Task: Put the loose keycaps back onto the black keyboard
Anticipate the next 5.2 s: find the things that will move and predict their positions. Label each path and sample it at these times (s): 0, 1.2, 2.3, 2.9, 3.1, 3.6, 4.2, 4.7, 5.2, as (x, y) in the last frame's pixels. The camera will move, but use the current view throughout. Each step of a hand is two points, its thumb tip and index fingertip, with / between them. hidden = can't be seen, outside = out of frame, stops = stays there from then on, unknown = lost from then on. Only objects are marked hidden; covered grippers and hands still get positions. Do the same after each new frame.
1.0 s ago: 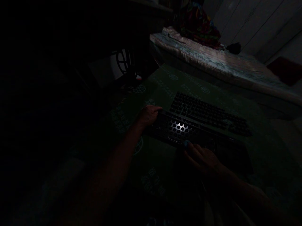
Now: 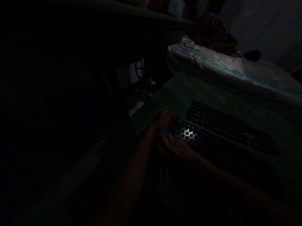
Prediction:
left hand: (174, 107)/(174, 113) (139, 95)/(149, 101) (150, 96)/(155, 104) (176, 114)/(177, 116) (176, 117)/(177, 114) (172, 122)/(176, 115) stops
right hand: (160, 149)/(159, 147) (169, 112)/(167, 112) (177, 113)/(172, 112) (176, 127)/(170, 124) (176, 134)/(168, 131) (180, 140)/(172, 137) (192, 140)/(184, 135) (197, 146)/(188, 140) unknown

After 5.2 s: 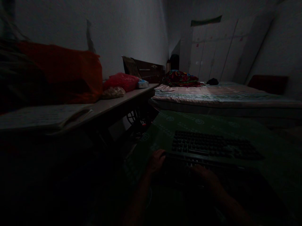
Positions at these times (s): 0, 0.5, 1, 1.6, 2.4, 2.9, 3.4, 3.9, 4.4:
small teal cleaning brush with wire loop: hidden hidden hidden hidden (188, 173) (178, 171) (172, 169) (168, 161) (166, 162)
left hand: (164, 156)/(166, 152) (164, 156)/(167, 151) (164, 155)/(166, 151) (166, 154)/(167, 150) (166, 155)/(168, 151) (166, 155)/(168, 151) (164, 155)/(169, 152) (163, 155)/(167, 151) (160, 150)/(163, 146)

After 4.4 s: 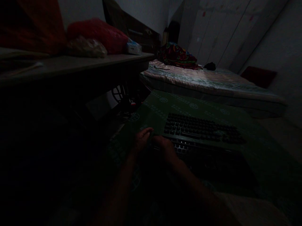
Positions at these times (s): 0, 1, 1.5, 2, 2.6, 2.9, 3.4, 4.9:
small teal cleaning brush with wire loop: (155, 145) (179, 145) (191, 145) (197, 147) (205, 150) (205, 158) (206, 159) (219, 161)
left hand: (149, 133)/(152, 129) (158, 134)/(156, 129) (158, 133)/(156, 128) unknown
right hand: (153, 147)/(150, 144) (182, 145)/(179, 143) (194, 148)/(190, 145) (201, 151)/(196, 148) (209, 156)/(204, 152) (209, 162)/(204, 160) (211, 163)/(206, 160) (223, 166)/(218, 164)

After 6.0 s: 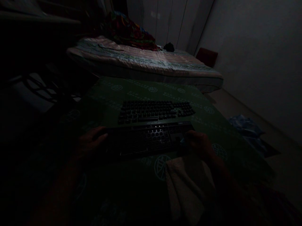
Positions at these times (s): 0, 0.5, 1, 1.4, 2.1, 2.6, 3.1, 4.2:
small teal cleaning brush with wire loop: (184, 140) (182, 135) (180, 131) (186, 129) (188, 135) (189, 135) (189, 136) (193, 136)
right hand: (187, 138)/(183, 137) (186, 135)/(181, 135) (185, 132)/(181, 128) (190, 133)/(185, 129) (188, 142)/(188, 140) (190, 141)/(187, 140) (192, 142)/(188, 140) (197, 141)/(194, 139)

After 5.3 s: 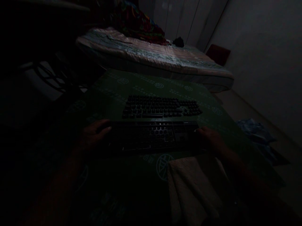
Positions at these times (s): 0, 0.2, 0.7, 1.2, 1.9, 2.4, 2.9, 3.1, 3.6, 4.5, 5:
small teal cleaning brush with wire loop: (196, 132) (202, 141) (200, 140) (198, 133) (197, 139) (193, 140) (187, 138) (189, 136) (185, 139) (176, 137) (171, 137)
right hand: (200, 138)/(197, 136) (206, 147)/(201, 145) (206, 145)/(201, 143) (202, 141)/(198, 137) (202, 145)/(198, 143) (198, 145)/(193, 142) (194, 144)/(190, 142) (195, 142)/(190, 139) (191, 145)/(187, 142) (180, 143)/(177, 142) (175, 143)/(172, 142)

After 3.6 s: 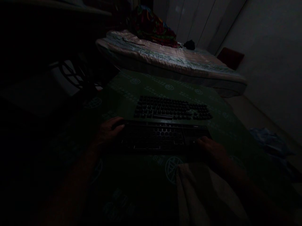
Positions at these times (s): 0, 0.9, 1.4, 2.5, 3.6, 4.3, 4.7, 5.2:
small teal cleaning brush with wire loop: (194, 143) (185, 139) (180, 139) (171, 144) (161, 146) (150, 148) (141, 148) (130, 153)
left hand: (124, 125)/(124, 120) (123, 126)/(124, 120) (123, 126)/(124, 120) (124, 126)/(125, 121) (124, 127)/(126, 121) (123, 127)/(126, 122) (120, 127)/(126, 122) (118, 127)/(125, 122)
right hand: (200, 149)/(196, 146) (190, 146)/(186, 145) (185, 146)/(181, 145) (178, 149)/(172, 147) (166, 150)/(161, 149) (153, 150)/(150, 149) (144, 150)/(142, 151) (133, 153)/(130, 154)

